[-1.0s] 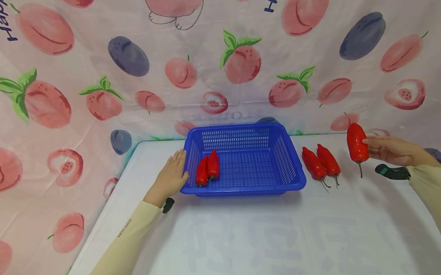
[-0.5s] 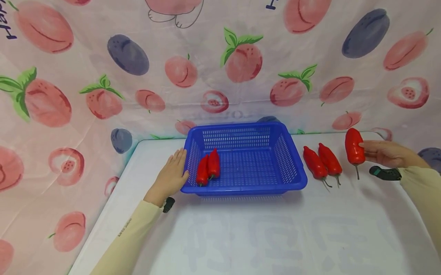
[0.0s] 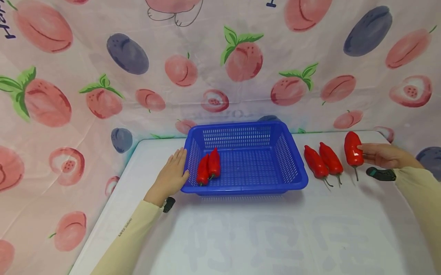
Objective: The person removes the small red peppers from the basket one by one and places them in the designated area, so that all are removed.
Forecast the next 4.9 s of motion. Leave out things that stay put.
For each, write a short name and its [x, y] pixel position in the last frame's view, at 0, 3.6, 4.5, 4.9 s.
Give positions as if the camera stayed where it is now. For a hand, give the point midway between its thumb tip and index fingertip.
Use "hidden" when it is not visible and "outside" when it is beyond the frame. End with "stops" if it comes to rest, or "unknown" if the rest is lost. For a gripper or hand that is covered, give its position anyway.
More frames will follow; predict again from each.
red pepper: [354, 149] [346, 158] stops
right hand: [357, 145] [347, 153] unknown

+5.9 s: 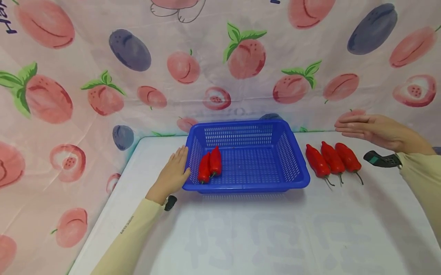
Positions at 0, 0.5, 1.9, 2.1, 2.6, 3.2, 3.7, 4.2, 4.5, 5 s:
right hand: [344, 122] [314, 124] [251, 131] [245, 134] [237, 138] [225, 149] [222, 152] [224, 150] stops

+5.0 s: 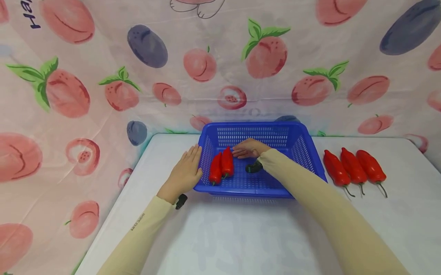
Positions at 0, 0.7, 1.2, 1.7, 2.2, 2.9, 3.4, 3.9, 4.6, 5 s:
right hand: [234, 149] [234, 153] [232, 155] [228, 157] [232, 159] [230, 162] [229, 163] [229, 160] stops

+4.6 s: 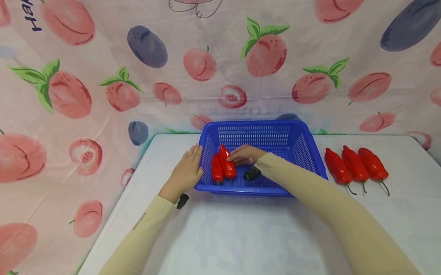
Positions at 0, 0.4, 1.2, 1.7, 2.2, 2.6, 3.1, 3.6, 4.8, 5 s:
red pepper: [227, 163] [228, 162] [229, 158] [229, 154] [231, 157] [230, 156] [230, 148] [228, 131] [260, 123] [269, 120]
right hand: [229, 159] [229, 158] [228, 153] [230, 148] [231, 153] [230, 152] [231, 143] [231, 126] [262, 116] [270, 114]

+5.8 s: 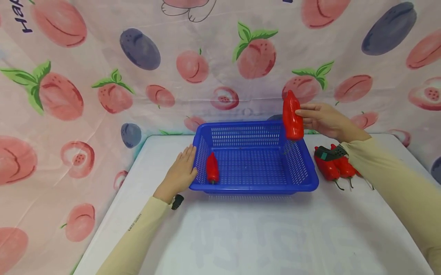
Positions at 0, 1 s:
red pepper: [292, 116] [340, 122]
right hand: [295, 110] [343, 115]

